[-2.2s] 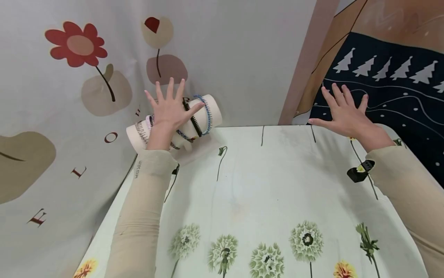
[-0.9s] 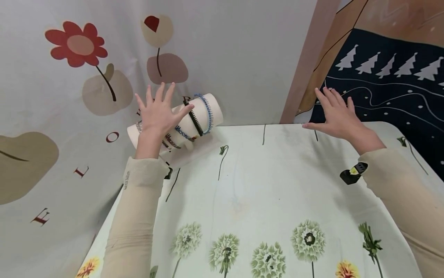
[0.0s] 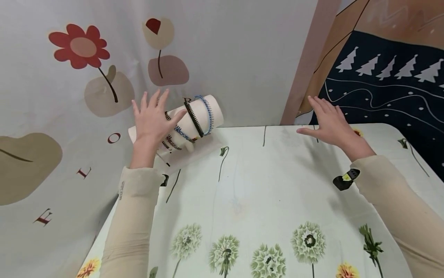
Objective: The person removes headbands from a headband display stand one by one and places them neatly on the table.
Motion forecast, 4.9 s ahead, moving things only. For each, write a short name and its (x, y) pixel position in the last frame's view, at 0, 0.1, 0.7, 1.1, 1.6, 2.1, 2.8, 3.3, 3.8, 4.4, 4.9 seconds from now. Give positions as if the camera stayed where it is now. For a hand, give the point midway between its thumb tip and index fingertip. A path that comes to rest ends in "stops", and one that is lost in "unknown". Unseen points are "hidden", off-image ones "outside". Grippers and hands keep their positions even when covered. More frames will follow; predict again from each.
left hand: (170, 99) (168, 100) (162, 102) (156, 104) (146, 109) (139, 114) (135, 119) (133, 123) (130, 128) (128, 131) (129, 132)

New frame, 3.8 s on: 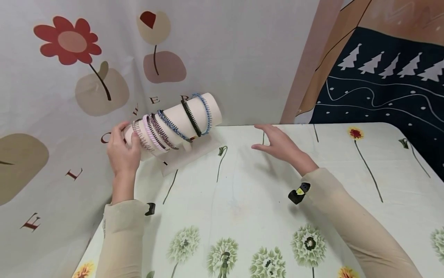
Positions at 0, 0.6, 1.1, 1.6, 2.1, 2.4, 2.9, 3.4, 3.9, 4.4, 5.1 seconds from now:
light blue toothed headband: (207, 109) (207, 109) (207, 109) (207, 109) (207, 109) (207, 109) (207, 109) (207, 109) (207, 109) (207, 109) (224, 96)

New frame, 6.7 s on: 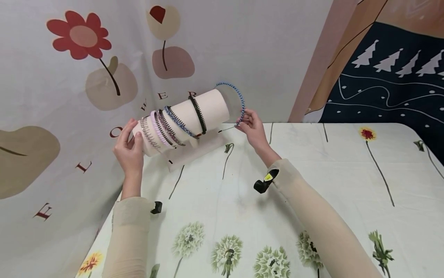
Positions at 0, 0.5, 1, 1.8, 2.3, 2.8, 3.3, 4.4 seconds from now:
light blue toothed headband: (239, 93) (235, 93) (232, 94) (239, 79) (240, 95) (241, 106) (242, 116) (242, 136)
right hand: (235, 115) (232, 115) (232, 117) (238, 102) (240, 109) (245, 122) (248, 131) (250, 145)

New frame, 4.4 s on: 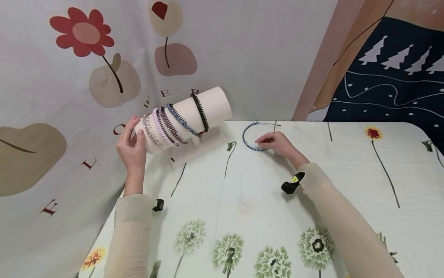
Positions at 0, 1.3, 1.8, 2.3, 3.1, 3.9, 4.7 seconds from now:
right hand: (253, 144) (247, 144) (244, 145) (242, 143) (235, 141) (224, 138) (205, 130)

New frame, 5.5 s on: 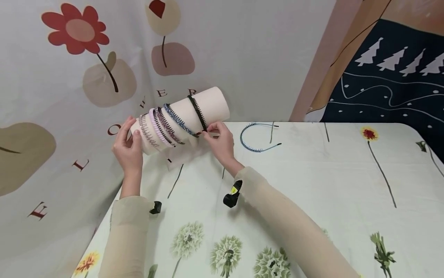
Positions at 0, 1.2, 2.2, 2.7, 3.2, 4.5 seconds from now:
black toothed headband: (198, 112) (213, 101) (229, 95) (230, 101) (231, 104) (249, 114)
right hand: (200, 131) (214, 116) (228, 110) (230, 115) (233, 121) (255, 128)

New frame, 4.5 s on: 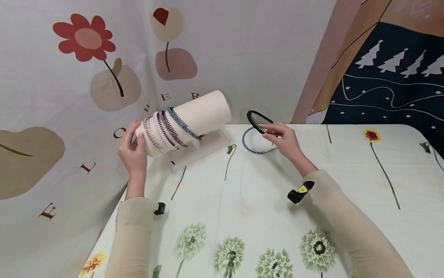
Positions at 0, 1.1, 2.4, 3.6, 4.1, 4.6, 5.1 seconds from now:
black toothed headband: (250, 117) (278, 121) (283, 136) stops
right hand: (257, 130) (285, 134) (297, 148) (288, 141) (274, 141) (254, 146) (232, 149)

